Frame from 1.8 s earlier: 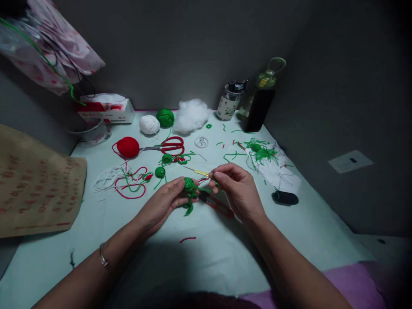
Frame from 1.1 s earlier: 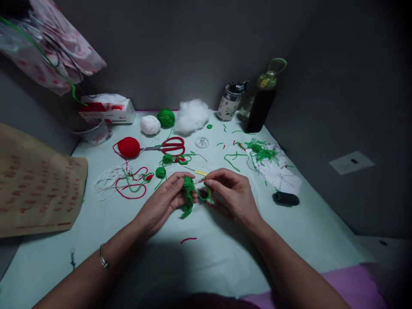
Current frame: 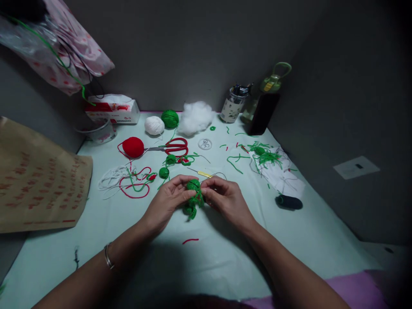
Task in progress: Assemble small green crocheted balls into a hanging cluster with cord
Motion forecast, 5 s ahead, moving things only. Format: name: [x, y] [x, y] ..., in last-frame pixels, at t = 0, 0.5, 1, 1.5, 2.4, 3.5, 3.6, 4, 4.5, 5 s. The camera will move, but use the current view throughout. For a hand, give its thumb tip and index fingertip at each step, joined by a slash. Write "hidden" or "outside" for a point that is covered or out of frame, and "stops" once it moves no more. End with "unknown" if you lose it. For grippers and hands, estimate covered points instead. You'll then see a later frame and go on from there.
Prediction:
green crocheted balls joined by cord: [193, 192] [195, 194] [201, 198] [202, 207] [198, 207] [193, 186] stops
metal yarn needle: [201, 188] [201, 188] [203, 185] [205, 183] [225, 162] [202, 192] [202, 193] hidden hidden hidden
left hand: [198, 191]/[197, 181] [201, 195]/[195, 184] [203, 197]/[204, 192] [208, 201]/[209, 204] [202, 194]/[204, 201] [193, 185]/[197, 178] [194, 189]/[196, 179] [199, 196]/[194, 183] [194, 188]/[188, 180] [196, 187]/[192, 183]
right hand: [200, 189]/[202, 193] [203, 190]/[203, 192] [206, 186]/[206, 192] [207, 177]/[208, 189] [226, 168]/[220, 169] [207, 193]/[207, 201] [207, 193]/[207, 201] [200, 193]/[202, 197] [201, 193]/[196, 192] [203, 189]/[199, 192]

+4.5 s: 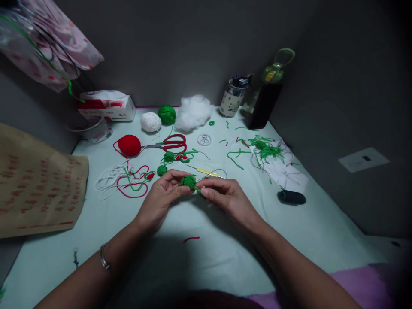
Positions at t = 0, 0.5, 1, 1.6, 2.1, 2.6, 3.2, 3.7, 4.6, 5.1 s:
green crocheted balls joined by cord: [189, 183] [191, 185] [193, 186] [199, 192] [202, 197] [198, 190] [194, 186] [193, 187] [200, 196] [202, 201]
metal yarn needle: hidden hidden hidden hidden [230, 162] [211, 176] [204, 188] [200, 188] [200, 185] [207, 177]
left hand: [192, 186]/[187, 178] [194, 186]/[190, 181] [195, 186]/[193, 183] [204, 200]/[199, 191] [206, 200]/[203, 195] [198, 189]/[199, 184] [193, 184]/[192, 177] [196, 193]/[190, 181] [204, 201]/[200, 188] [205, 203]/[204, 194]
right hand: [199, 191]/[195, 190] [202, 187]/[198, 190] [202, 187]/[200, 191] [210, 185]/[207, 190] [230, 167]/[231, 170] [217, 176]/[217, 179] [209, 190]/[206, 196] [201, 192]/[201, 197] [203, 188]/[202, 189] [208, 175]/[209, 180]

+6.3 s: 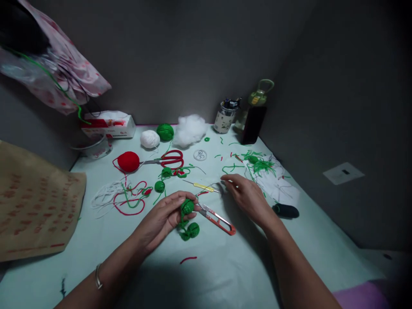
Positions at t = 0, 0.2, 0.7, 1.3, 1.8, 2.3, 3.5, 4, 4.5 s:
green crocheted balls joined by cord: [188, 216] [185, 213] [184, 213] [187, 217] [183, 216] [181, 221] stops
orange thread snips: [216, 219] [216, 219] [211, 192] [203, 203] [213, 229] stops
metal yarn needle: hidden hidden hidden hidden hidden [216, 189] [209, 192] [204, 194] [195, 204]
short green yarn scrap: hidden hidden hidden hidden hidden [172, 179] [203, 116] [187, 158] [187, 158]
left hand: [187, 198]/[193, 199] [183, 192]/[190, 192] [186, 200]/[187, 184] [193, 208]/[195, 191] [187, 197]/[186, 182] [172, 188]/[173, 177] [196, 154]/[204, 141] [142, 198]/[139, 203] [144, 205]/[136, 207]
right hand: [228, 182]/[222, 181] [218, 197]/[217, 199] [215, 193]/[209, 197] [198, 206]/[198, 218] [210, 209]/[210, 216] [224, 190]/[223, 197] [211, 187]/[214, 190] [206, 193]/[209, 197] [198, 204]/[200, 209]

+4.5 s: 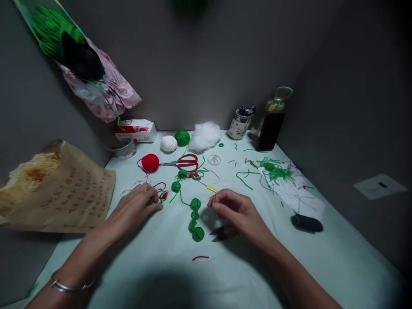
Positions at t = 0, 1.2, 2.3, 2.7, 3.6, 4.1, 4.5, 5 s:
metal yarn needle: [209, 203] [213, 196] [205, 204] [204, 203] [205, 201] [203, 203] [207, 198] [203, 204]
left hand: [162, 202]/[155, 204] [194, 192]/[200, 205] [200, 210]/[210, 194] [199, 212]/[209, 193] [197, 213]/[207, 196] [194, 214]/[207, 196] [192, 215]/[207, 196] [194, 210]/[206, 203]
right hand: [212, 204]/[214, 209] [216, 196]/[219, 200] [208, 205]/[202, 213] [208, 207]/[205, 218] stops

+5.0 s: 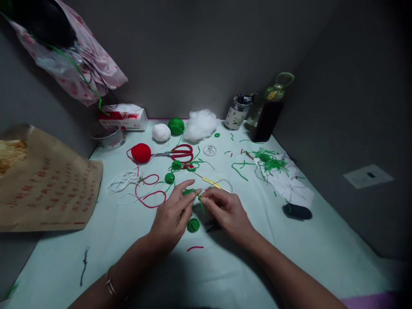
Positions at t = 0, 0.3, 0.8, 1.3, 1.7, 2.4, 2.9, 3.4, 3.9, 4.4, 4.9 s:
green crocheted balls joined by cord: [192, 222] [192, 222] [192, 222] [192, 222] [192, 222] [192, 222] [192, 222] [192, 208] [193, 214] [207, 209] [194, 208]
metal yarn needle: [199, 197] [199, 200] [198, 200] [200, 196] [203, 197] [226, 178] hidden hidden hidden hidden hidden
small red and green crocheted piece with yarn tail: hidden hidden hidden hidden hidden [214, 201] [215, 227] hidden hidden hidden [215, 198]
left hand: [190, 203]/[201, 195] [195, 199]/[191, 199] [193, 197]/[189, 203] [185, 190]/[181, 197] [195, 195]/[191, 200] [200, 209]/[203, 190] [209, 226]/[212, 228] [200, 219]/[190, 210] [195, 216]/[196, 212] [196, 204]/[197, 207] [195, 202]/[201, 193]
right hand: [202, 198]/[201, 207] [200, 202]/[197, 207] [203, 202]/[198, 208] [204, 198]/[200, 201] [204, 196]/[207, 201] [229, 179]/[228, 187] [236, 181]/[234, 187] [224, 180]/[218, 172] [202, 208]/[194, 206] [207, 201]/[206, 206] [218, 185]/[209, 183]

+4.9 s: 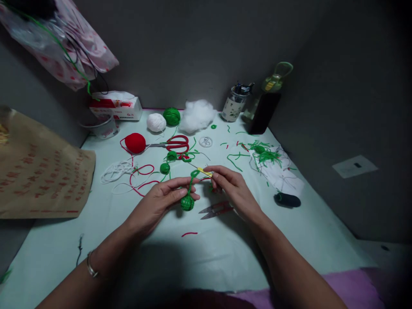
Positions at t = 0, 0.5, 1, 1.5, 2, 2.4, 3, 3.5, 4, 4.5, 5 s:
green crocheted balls joined by cord: [189, 195] [185, 193] [188, 199] [189, 201] [200, 203] [198, 203] [188, 200] [188, 200] [187, 200] [188, 201] [184, 199]
metal yarn needle: hidden [203, 177] [205, 179] [206, 181] [208, 183] [207, 179] [214, 175] [198, 189] [196, 190] stops
left hand: [190, 189]/[196, 181] [189, 188]/[190, 178] [193, 193]/[199, 189] [193, 202]/[199, 196] [198, 208]/[195, 205] [197, 203]/[199, 205] [192, 191]/[198, 191] [193, 191]/[200, 190] [191, 191]/[198, 190] [191, 191]/[196, 190] [190, 188]/[189, 189]
right hand: [212, 173]/[204, 172] [205, 182]/[204, 183] [198, 193]/[199, 196] [200, 201]/[198, 205] [210, 183]/[213, 189] [209, 179]/[211, 185] [212, 185]/[214, 186] [201, 188]/[201, 193] [202, 191]/[197, 195] stops

